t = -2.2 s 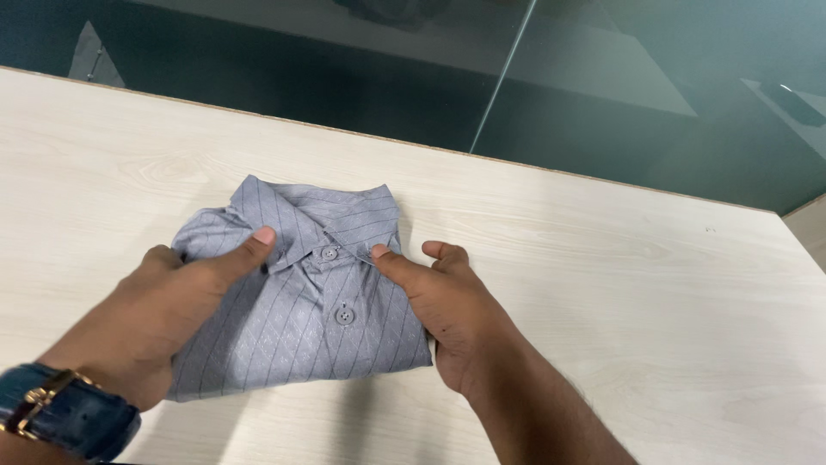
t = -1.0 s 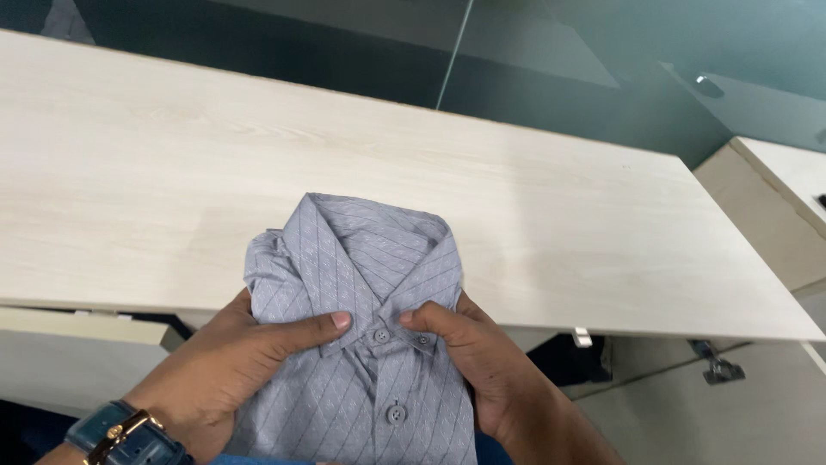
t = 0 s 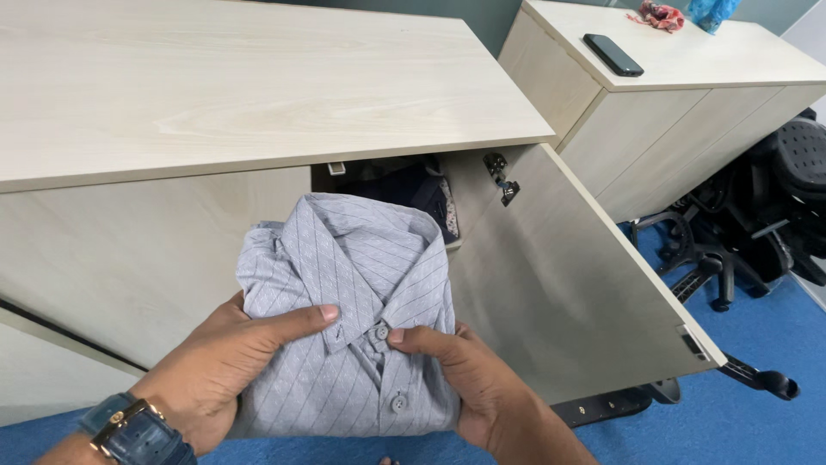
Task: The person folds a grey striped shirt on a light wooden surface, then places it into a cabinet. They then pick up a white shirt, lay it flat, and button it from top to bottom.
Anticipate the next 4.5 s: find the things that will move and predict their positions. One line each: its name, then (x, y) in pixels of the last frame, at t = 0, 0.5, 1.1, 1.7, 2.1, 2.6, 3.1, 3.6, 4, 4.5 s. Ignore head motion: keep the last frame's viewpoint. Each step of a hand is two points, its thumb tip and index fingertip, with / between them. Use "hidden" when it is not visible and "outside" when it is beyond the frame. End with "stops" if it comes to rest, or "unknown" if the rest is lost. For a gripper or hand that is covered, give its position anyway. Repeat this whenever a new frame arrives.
grey striped shirt: (348, 323) (717, 251) (529, 171) (467, 160) (462, 144) (443, 123) (433, 128) (413, 152) (384, 176) (358, 176)
light wooden cabinet door: (157, 265) (157, 265) (157, 265) (157, 265) (191, 284) (200, 328) (239, 316) (228, 267) stops
left hand: (330, 307)/(306, 306) (422, 306)/(385, 296) (401, 247)/(377, 269) (367, 213)/(320, 224) (340, 207)/(277, 225) (298, 250)/(288, 287) (253, 262)/(242, 299) (251, 266)/(237, 300) (324, 238)/(314, 250) (295, 235)/(276, 234)
right hand: (394, 328)/(415, 336) (467, 301)/(449, 307) (458, 270)/(449, 294) (439, 225)/(432, 245) (426, 217)/(414, 237) (411, 204)/(401, 222) (393, 209)/(386, 230) (378, 220)/(373, 236) (364, 223)/(355, 238) (351, 230)/(350, 218)

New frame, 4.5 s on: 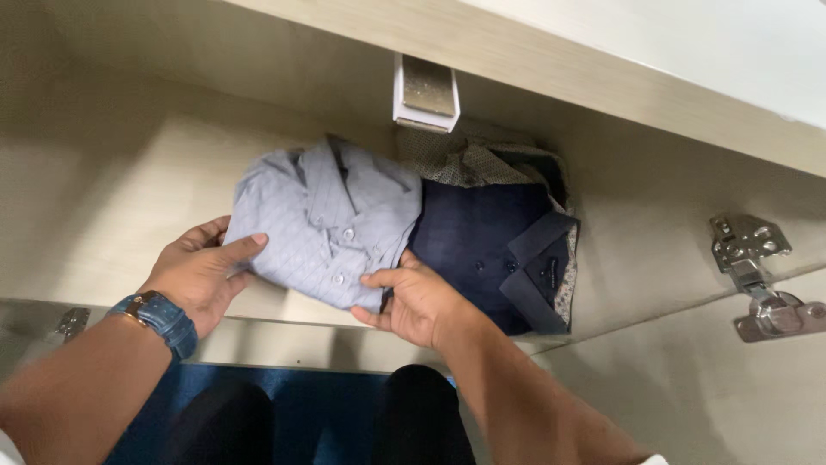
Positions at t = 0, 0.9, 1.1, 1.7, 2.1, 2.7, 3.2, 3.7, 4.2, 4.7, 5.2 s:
grey striped shirt: (325, 226) (324, 117) (326, 128) (304, 121) (351, 127) (351, 127) (351, 127) (351, 127) (351, 127) (351, 127) hidden
light wooden cabinet door: (21, 342) (21, 342) (21, 342) (21, 342) (21, 342) (21, 342) (21, 342) outside outside (3, 296) outside
left hand: (260, 245)/(244, 224) (255, 217)/(239, 229) (256, 220)/(241, 234) (258, 216)/(243, 235) (266, 238)/(248, 251) (187, 312)/(142, 279) outside outside outside outside outside
right hand: (364, 277)/(382, 245) (402, 194)/(399, 167) (407, 190)/(402, 169) (394, 201)/(404, 170) (354, 237)/(364, 204) (311, 323)/(342, 272) (247, 318)/(302, 239) (245, 337)/(299, 252) (61, 398)/(205, 294) unknown

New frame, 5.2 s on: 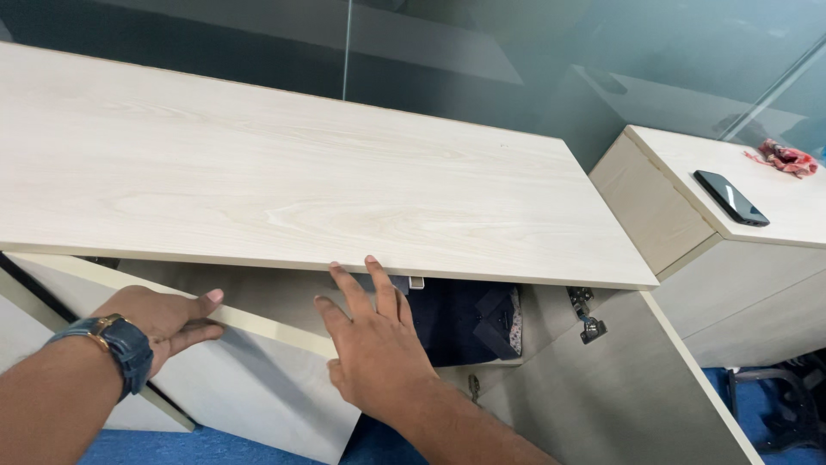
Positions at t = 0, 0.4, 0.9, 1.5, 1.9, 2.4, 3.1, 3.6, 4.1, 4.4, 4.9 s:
light wooden cabinet door: (239, 375) (228, 362) (213, 356) outside stops
left hand: (215, 289)/(181, 319) (213, 266)/(198, 290) (202, 263)/(202, 280) (228, 294)/(182, 286) (184, 451)/(118, 368) outside outside outside outside outside outside
right hand: (337, 366)/(325, 303) (363, 331)/(334, 256) (338, 299)/(335, 253) (315, 317)/(328, 264) (240, 408)/(256, 335) outside outside outside outside outside outside

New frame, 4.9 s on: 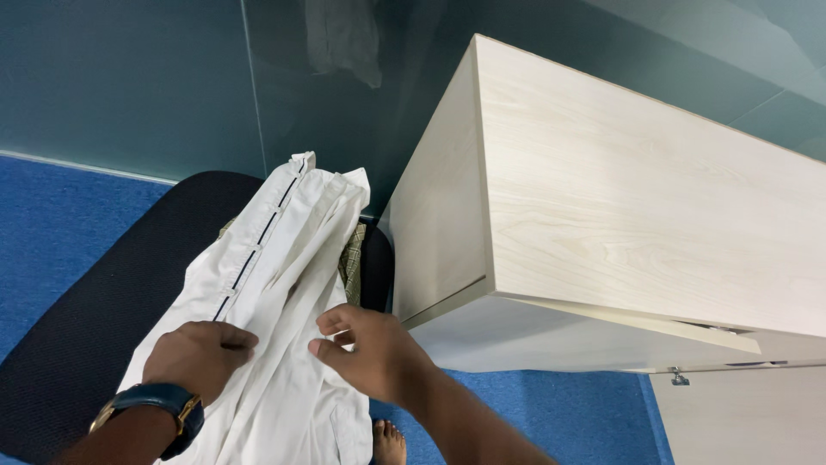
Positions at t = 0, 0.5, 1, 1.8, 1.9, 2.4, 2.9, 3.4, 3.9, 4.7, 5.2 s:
white button-up shirt: (271, 323) (268, 325) (285, 319) (284, 332) (292, 332) (342, 335) (356, 346) (388, 393) (432, 413) outside outside
left hand: (253, 355)/(253, 353) (309, 420)/(311, 412) (297, 340)/(298, 343) (288, 291)/(297, 295) (290, 293)/(310, 298) (315, 390)/(301, 400) (315, 301)/(273, 248) (337, 343)/(352, 326) (453, 351)/(462, 323) outside outside
right hand: (313, 347)/(325, 326) (318, 267)/(345, 276) (340, 269)/(325, 251) (330, 322)/(313, 352) (362, 288)/(347, 325) (391, 292)/(382, 280) (424, 333)/(377, 300) (477, 379)/(428, 341) (481, 393)/(462, 353) outside outside

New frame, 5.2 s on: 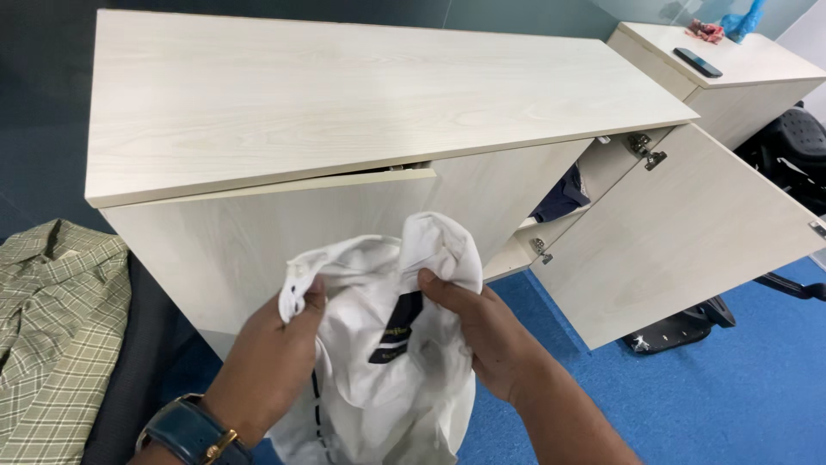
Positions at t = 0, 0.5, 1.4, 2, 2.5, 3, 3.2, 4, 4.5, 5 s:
white button-up shirt: (387, 355) (397, 260) (451, 107) (456, 62) (432, 89) (428, 96) (429, 88) (433, 91) (432, 81) (425, 70)
left hand: (323, 285)/(329, 311) (298, 153)/(321, 157) (361, 22)/outside outside (344, 52)/(341, 48) (346, 81)/(326, 104) (282, 34)/(275, 63) (402, 76)/(374, 78) (396, 76)/(378, 81) (390, 21)/(387, 15)
right hand: (429, 271)/(408, 285) (511, 246)/(469, 255) (559, 63)/(545, 84) outside (488, 64)/(488, 51) (499, 73)/(503, 94) (527, 34)/(527, 46) (464, 89)/(479, 89) (466, 81)/(478, 102) (444, 9)/(444, 20)

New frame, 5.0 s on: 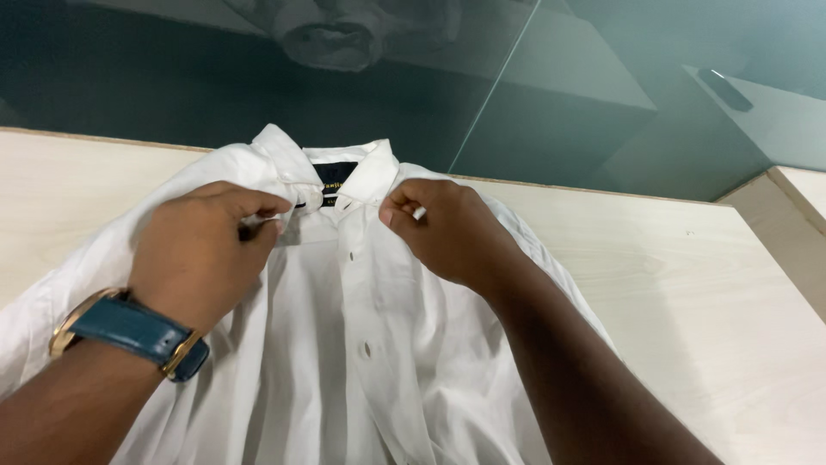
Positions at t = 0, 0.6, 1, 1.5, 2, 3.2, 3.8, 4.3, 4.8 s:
white button-up shirt: (329, 329) (322, 346) (327, 344) (327, 352) (323, 360) (323, 365) (327, 360) (326, 353) (324, 350)
left hand: (274, 230)/(279, 213) (296, 223)/(289, 223) (303, 219)/(291, 225) (329, 249)/(332, 261) (332, 263)/(331, 277) (320, 256)/(324, 256) (318, 250)/(300, 241) (294, 283)/(288, 280) (247, 275)/(260, 269)
right hand: (386, 214)/(392, 224) (363, 242)/(342, 237) (369, 244)/(382, 244) (348, 260)/(378, 243) (341, 269)/(365, 255) (334, 263)/(359, 258) (337, 260)/(358, 245) (338, 301)/(351, 295) (349, 288)/(360, 294)

